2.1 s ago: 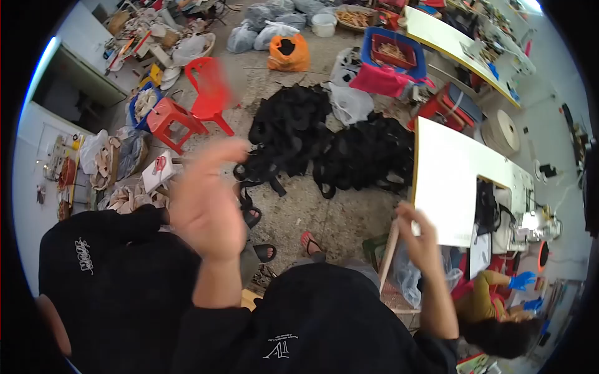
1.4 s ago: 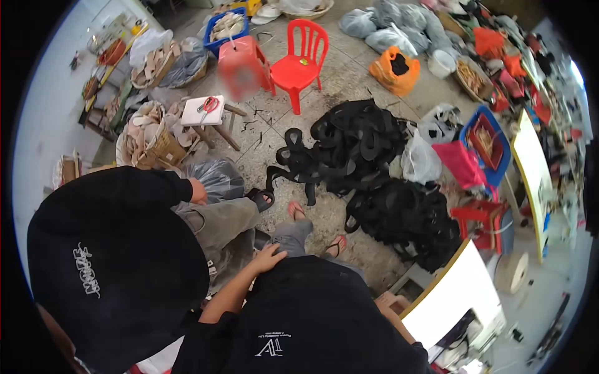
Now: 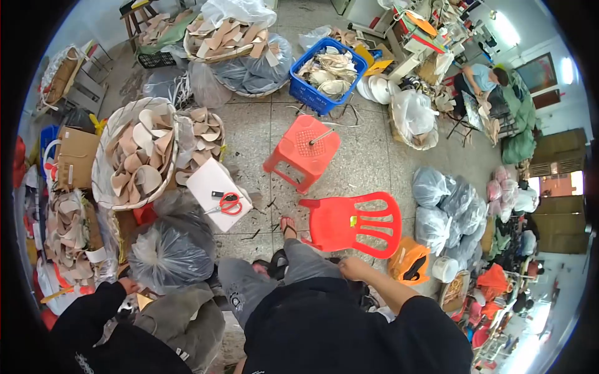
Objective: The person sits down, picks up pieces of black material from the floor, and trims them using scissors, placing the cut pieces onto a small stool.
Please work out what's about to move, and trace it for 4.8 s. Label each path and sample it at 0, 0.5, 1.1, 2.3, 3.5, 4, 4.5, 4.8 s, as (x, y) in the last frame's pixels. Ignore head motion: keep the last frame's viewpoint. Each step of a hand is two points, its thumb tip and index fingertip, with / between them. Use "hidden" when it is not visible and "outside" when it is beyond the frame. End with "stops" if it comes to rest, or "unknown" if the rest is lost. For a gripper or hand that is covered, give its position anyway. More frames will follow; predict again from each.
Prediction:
red plastic chair: (348, 223) (305, 210) (294, 241) (307, 246) hidden hidden hidden hidden
red plastic stool with upright rod: (304, 151) (304, 151) (304, 151) (304, 151) (304, 151) (304, 151) (304, 151) (279, 158)
left hand: (183, 304)/(184, 307) (220, 248)/(219, 246) (310, 244)/(312, 241) (276, 281)/(276, 282) (343, 274)/(344, 273) (356, 283)/(357, 282) (315, 276)/(314, 275) (310, 262)/(307, 260)
right hand: (342, 270)/(344, 270) (286, 218)/(287, 215) (319, 212)/(322, 210) (340, 219)/(341, 221) (380, 218)/(375, 217) (378, 213)/(375, 210) (330, 170)/(327, 171) (302, 168)/(299, 172)

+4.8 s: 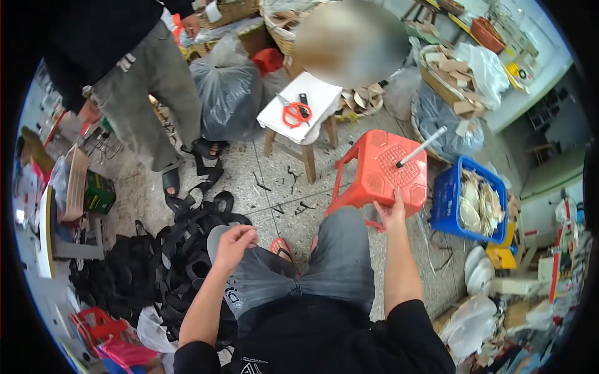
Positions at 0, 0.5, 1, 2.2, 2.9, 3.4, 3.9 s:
red plastic stool with upright rod: (384, 176) (358, 158) stops
orange-handled scissors: (293, 112) (293, 112) hidden (288, 107) (296, 105) (277, 171) (281, 201)
left hand: (248, 233)/(252, 229) (191, 238)/(194, 236) (191, 171)/(202, 156) (203, 236)/(203, 238) (222, 240)/(223, 240) (213, 176)/(210, 175) (217, 171)/(221, 172)
right hand: (397, 190)/(386, 194) (344, 171)/(349, 176) (321, 97)/(286, 60) (280, 121)/(282, 118) (281, 111)/(282, 101) (263, 168)/(266, 167) (267, 204)/(271, 197)

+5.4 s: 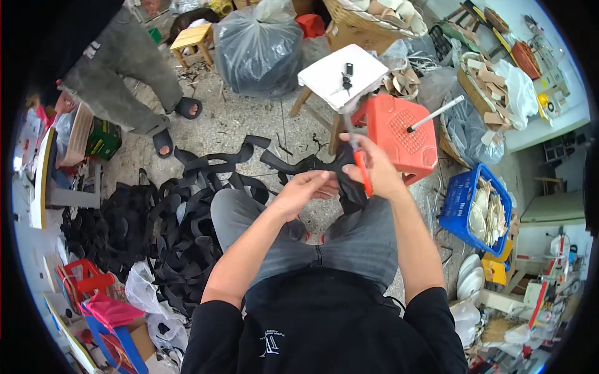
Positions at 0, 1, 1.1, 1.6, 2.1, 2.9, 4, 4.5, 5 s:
red plastic stool with upright rod: (398, 136) (398, 136) (398, 136) (398, 136) (398, 136) (398, 136) (402, 134) (405, 173) (412, 185)
orange-handled scissors: (359, 161) (338, 218) (336, 217) (330, 217) (384, 204) (466, 188) (481, 177) (494, 162) (535, 219)
black U-shaped mesh piece: (350, 182) (292, 156) (292, 158) (289, 161) (350, 186) (431, 186) (456, 158) (479, 157) (516, 193)
left hand: (326, 172)/(335, 174) (262, 141)/(269, 136) (263, 143)/(269, 139) (258, 150)/(265, 145) (347, 210)/(349, 201) (376, 202)/(378, 199) (387, 147)/(381, 134) (391, 176)/(380, 159) (410, 230)/(408, 242)
right hand: (349, 167)/(345, 136) (341, 200)/(318, 217) (339, 197)/(315, 217) (330, 203)/(313, 212) (372, 199)/(373, 184) (457, 180)/(456, 165) (460, 173)/(471, 154) (491, 157)/(494, 141) (527, 212)/(537, 191)

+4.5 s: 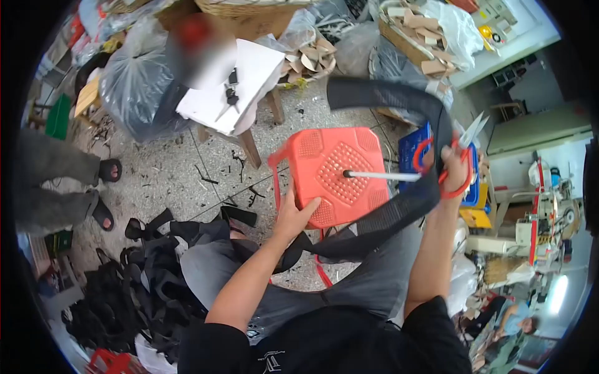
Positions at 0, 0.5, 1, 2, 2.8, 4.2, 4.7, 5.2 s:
red plastic stool with upright rod: (335, 178) (342, 188) stops
orange-handled scissors: (451, 159) (519, 239) (402, 179) (440, 166) (354, 261) (438, 277) (481, 212) (418, 196)
black U-shaped mesh piece: (426, 159) (490, 212) (376, 202) (397, 187) (395, 210) (395, 210) (395, 210) hidden
black U-shaped mesh piece: hidden (317, 311) (293, 220) (298, 220) (300, 220) (386, 238) (463, 187) (391, 191)
black U-shaped mesh piece: hidden hidden hidden hidden hidden hidden (297, 291) (314, 231)
left hand: (312, 201)/(295, 181) (341, 289)/(348, 291) (296, 226)/(292, 229) (298, 224)/(297, 229) (298, 221)/(296, 224) (372, 282)/(366, 288) (340, 256)/(341, 258) (309, 226)/(305, 229)
right hand: (446, 153)/(447, 126) (507, 240)/(522, 206) (397, 187)/(402, 172) (430, 171)/(432, 152) (353, 251)/(341, 264) (418, 284)/(435, 253) (473, 203)/(480, 186) (409, 195)/(416, 186)

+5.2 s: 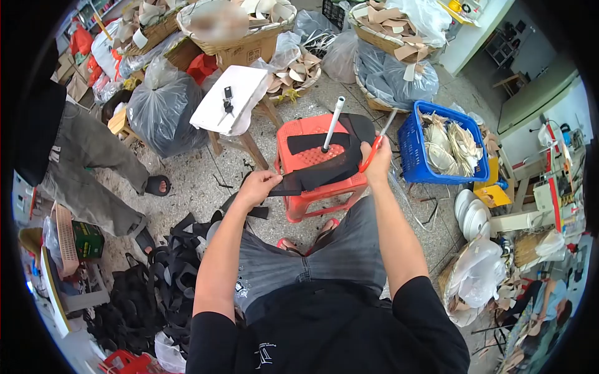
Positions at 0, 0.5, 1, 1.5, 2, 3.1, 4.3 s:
orange-handled scissors: (375, 146) (360, 175) (319, 202) (313, 188) (378, 139) (397, 124) (316, 208)
black U-shaped mesh piece: (284, 185) (284, 184) (287, 182) (289, 188) (319, 162) (358, 106) (341, 155)
left hand: (276, 180)/(276, 186) (275, 179)/(277, 185) (279, 175)/(280, 182) (281, 185)/(286, 187) (279, 222)/(271, 227) (273, 181)/(276, 179) (272, 183)/(269, 193)
right hand: (365, 146)/(371, 139) (350, 169)/(354, 168) (310, 190)/(310, 209) (298, 192)/(304, 177) (353, 148)/(358, 119) (383, 116)/(386, 104) (304, 200)/(305, 210)

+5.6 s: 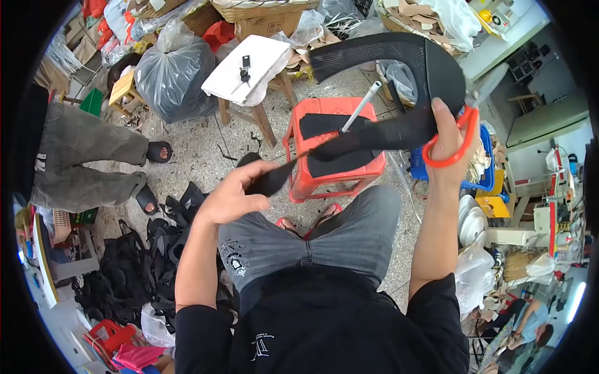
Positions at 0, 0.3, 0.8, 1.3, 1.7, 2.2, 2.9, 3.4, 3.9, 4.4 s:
orange-handled scissors: (457, 129) (401, 132) (418, 172) (335, 197) (324, 190) (313, 187) (350, 155) (451, 174) (445, 113) (390, 158)
black U-shaped mesh piece: (431, 89) (369, 133) (367, 143) (367, 143) (367, 143) (367, 143) (367, 143) (367, 143) (367, 143) hidden
black U-shaped mesh piece: (270, 180) (287, 148) (292, 153) (297, 153) (297, 154) (263, 128) (294, 145) (408, 138) (415, 78) (363, 141)
black U-shaped mesh piece: hidden hidden hidden hidden hidden hidden hidden hidden (283, 156) (295, 169)
left hand: (278, 187)/(283, 177) (286, 162)/(284, 159) (289, 162)/(282, 165) (291, 162)/(285, 164) (292, 163)/(283, 166) (269, 131)/(278, 147) (270, 181)/(282, 187) (350, 214)/(346, 207) (290, 176)/(281, 154) (291, 159)/(289, 162)
right hand: (436, 105)/(443, 96) (393, 126)/(396, 126) (414, 161)/(426, 163) (328, 189)/(325, 201) (317, 176)/(316, 195) (297, 184)/(300, 174) (329, 163)/(336, 134) (424, 166)/(431, 139) (427, 101)/(433, 88) (378, 155)/(383, 152)

